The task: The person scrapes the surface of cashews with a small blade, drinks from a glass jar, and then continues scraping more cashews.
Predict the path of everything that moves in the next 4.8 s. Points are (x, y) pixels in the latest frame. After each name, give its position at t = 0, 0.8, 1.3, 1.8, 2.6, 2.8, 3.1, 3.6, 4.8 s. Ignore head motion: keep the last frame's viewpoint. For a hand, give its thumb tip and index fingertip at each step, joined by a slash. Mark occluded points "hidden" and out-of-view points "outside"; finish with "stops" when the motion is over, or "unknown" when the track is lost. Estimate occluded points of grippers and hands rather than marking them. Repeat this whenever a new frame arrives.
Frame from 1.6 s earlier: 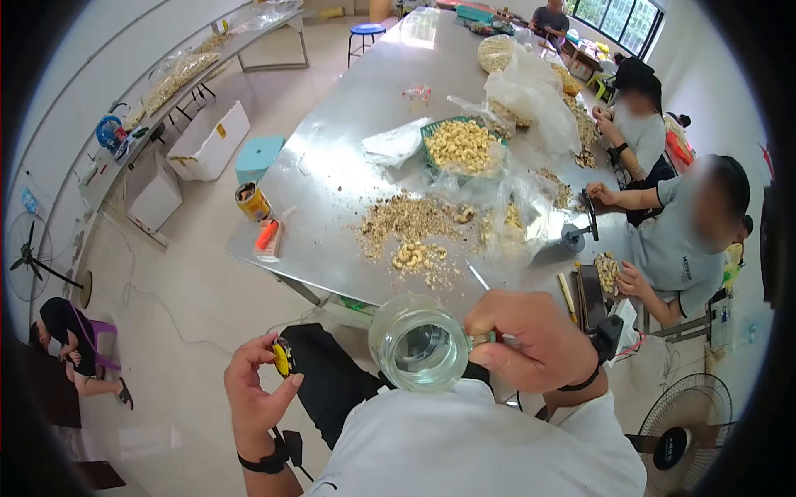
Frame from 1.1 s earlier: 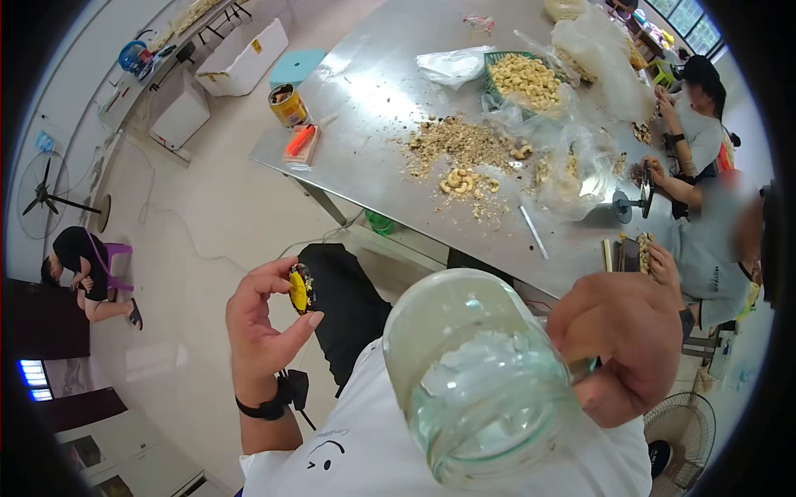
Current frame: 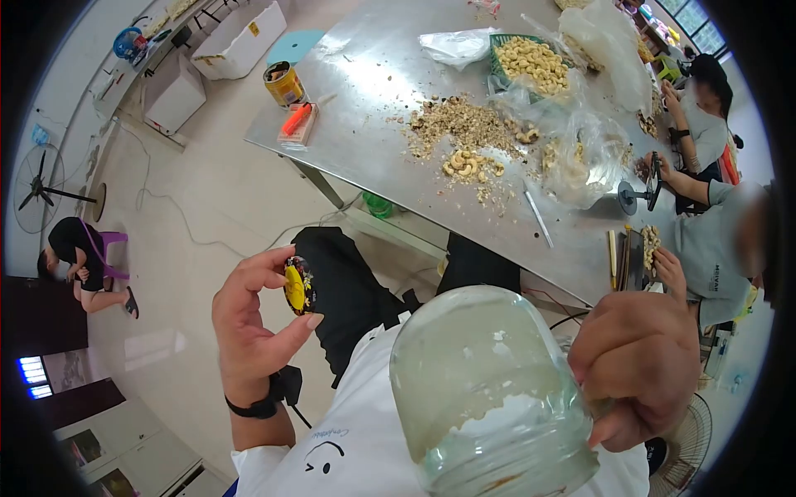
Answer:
clear glass jar with handle: (490, 395) (509, 392) (517, 384) (529, 382) (410, 263) (414, 256) (412, 259) (415, 254) (310, 65)
yellow and black jar lid: (297, 286) (301, 287) (299, 281) (298, 277) (382, 270) (386, 265) (359, 261) (390, 248) (307, 44)
left hand: (315, 315)/(282, 283) (319, 319)/(285, 281) (319, 312)/(283, 277) (319, 308)/(282, 274) (363, 330)/(349, 269) (389, 311)/(388, 248) (401, 297)/(387, 242) (395, 291)/(409, 233) (260, 372)/(269, 370)
right hand: (556, 473)/(586, 386) (563, 495)/(609, 397) outside/(623, 403) (580, 495)/(637, 403) (451, 291)/(462, 283) (437, 288)/(447, 279) (429, 287)/(437, 277) (428, 276)/(437, 269) (311, 61)/(326, 67)

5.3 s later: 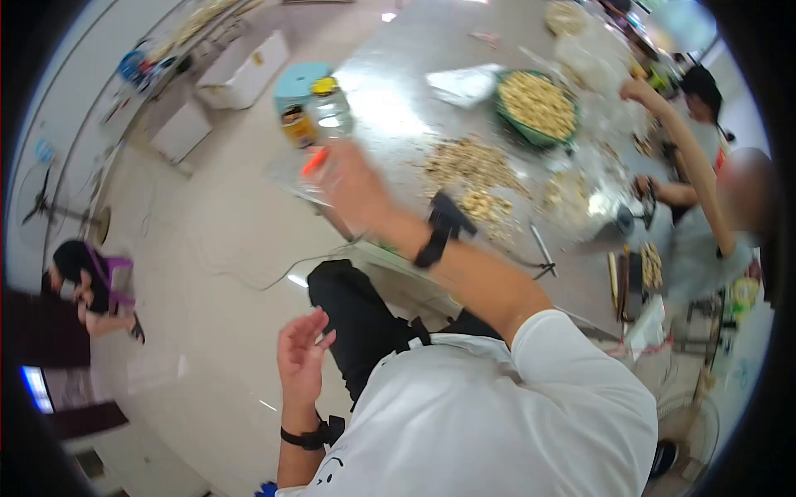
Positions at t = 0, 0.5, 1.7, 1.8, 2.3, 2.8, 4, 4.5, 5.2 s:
small silver-handled blade: (542, 248) (542, 248) (537, 249) (537, 249) (538, 248) (537, 248) (552, 244) (550, 243) (574, 248)
left hand: (315, 341)/(308, 314) (347, 320)/(389, 281) (379, 263)/(377, 268) (377, 256)/(375, 260) (398, 236)/(399, 246) (416, 233)/(419, 240) (529, 254)/(530, 198) (516, 236)/(516, 194) (483, 187)/(488, 164)
right hand: (314, 183)/(332, 147) (494, 280)/(509, 250) (554, 266)/(555, 257) (556, 267)/(556, 260) (557, 268)/(556, 260) (553, 269)/(555, 259) (567, 264)/(571, 248) (563, 261)/(569, 239) (576, 257)/(578, 243)

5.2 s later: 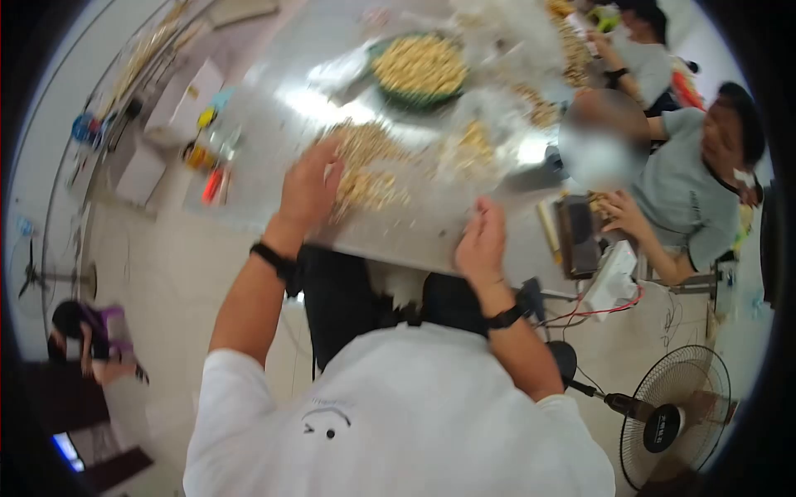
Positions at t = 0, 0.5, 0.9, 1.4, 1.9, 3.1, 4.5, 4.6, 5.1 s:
small silver-handled blade: (479, 206) (476, 202) (468, 200) (469, 198) (469, 196) (438, 211) (432, 218) stops
cashew nut: hidden hidden hidden hidden (375, 234) (412, 207) (407, 198) stops
left hand: (338, 168)/(337, 144) (341, 195)/(343, 182) (356, 187)/(361, 181) (351, 175)/(360, 166) (368, 232)/(375, 232) (410, 209)/(414, 200) (402, 207)/(401, 192) stops
right hand: (476, 215)/(475, 199) (472, 214)/(472, 197) (467, 213)/(466, 197) (469, 213)/(468, 196) (469, 213)/(468, 197) (430, 216)/(434, 206) (434, 225)/(434, 216) stops

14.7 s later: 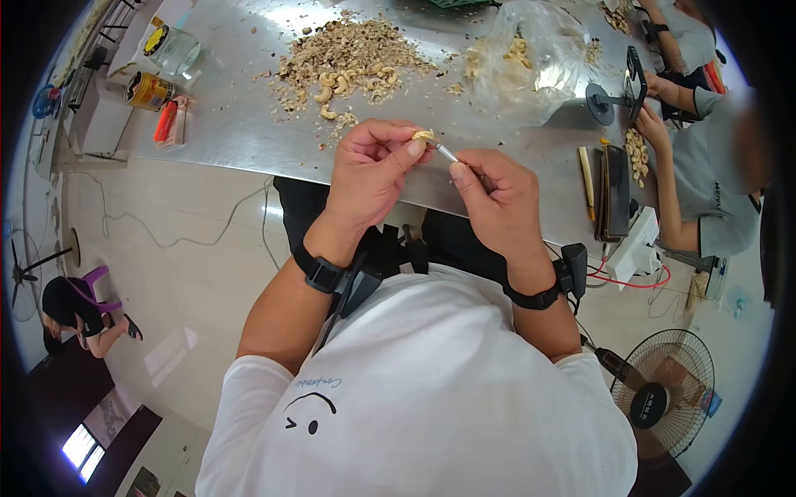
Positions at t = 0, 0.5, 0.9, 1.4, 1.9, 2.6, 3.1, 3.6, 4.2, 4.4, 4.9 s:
small silver-handled blade: (455, 160) (460, 159) (459, 160) (456, 163) (457, 161) (480, 155) (485, 158) (481, 153) (466, 167) (462, 168) (471, 158)
left hand: (412, 147)/(407, 134) (415, 150)/(411, 134) (415, 148)/(410, 132) (415, 153)/(412, 135) (416, 151)/(412, 137) (413, 151)/(404, 134) (418, 143)/(414, 130) (404, 133)/(410, 119) (418, 147)/(421, 128) (419, 151)/(422, 133) (418, 154)/(421, 138)
right hand: (457, 170)/(458, 162) (462, 167)/(463, 159) (461, 168)/(461, 161) (456, 172)/(454, 166) (458, 169)/(455, 163) (482, 165)/(482, 153) (484, 170)/(487, 153) (475, 165)/(477, 149) (466, 176)/(467, 165) (463, 177)/(463, 166) (469, 169)/(471, 158)

